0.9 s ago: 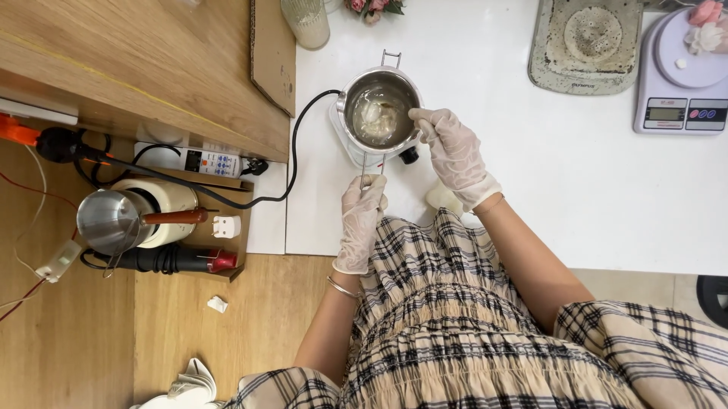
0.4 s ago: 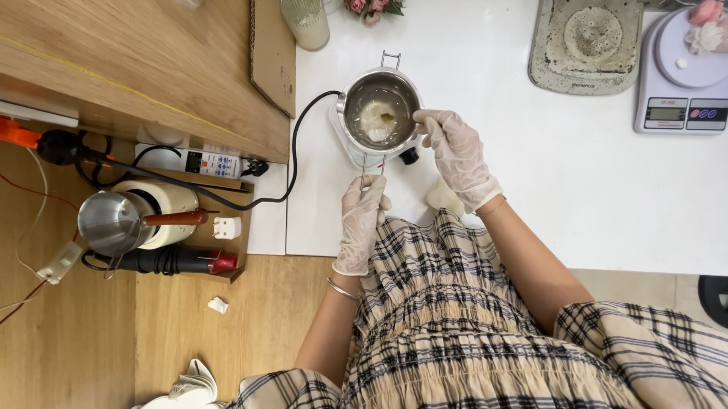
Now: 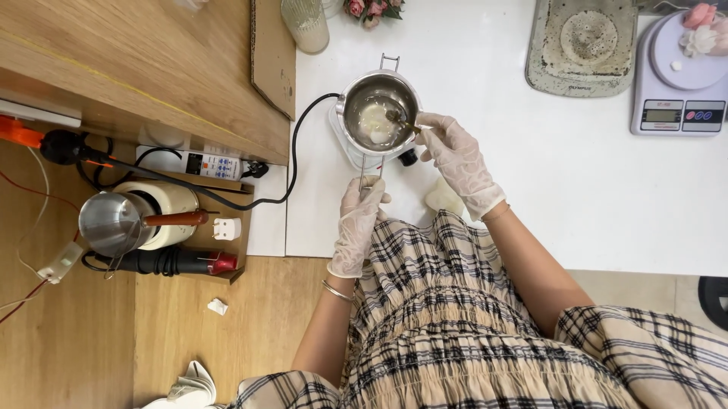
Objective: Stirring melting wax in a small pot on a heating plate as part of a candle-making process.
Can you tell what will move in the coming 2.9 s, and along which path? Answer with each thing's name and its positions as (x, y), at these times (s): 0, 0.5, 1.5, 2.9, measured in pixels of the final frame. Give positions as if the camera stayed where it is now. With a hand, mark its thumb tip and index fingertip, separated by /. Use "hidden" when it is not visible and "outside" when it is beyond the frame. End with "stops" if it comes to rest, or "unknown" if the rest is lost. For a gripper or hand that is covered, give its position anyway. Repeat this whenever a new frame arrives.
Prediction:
small gold spoon: (407, 125) (440, 127) stops
translucent silicone mold: (444, 198) (444, 198) (406, 172) (425, 179)
left hand: (382, 183)/(381, 182) (370, 183)/(333, 168) (396, 174)/(385, 174) (403, 205)/(413, 213)
right hand: (425, 133)/(419, 119) (499, 151)/(491, 140) (467, 220)/(466, 215) (438, 154)/(447, 113)

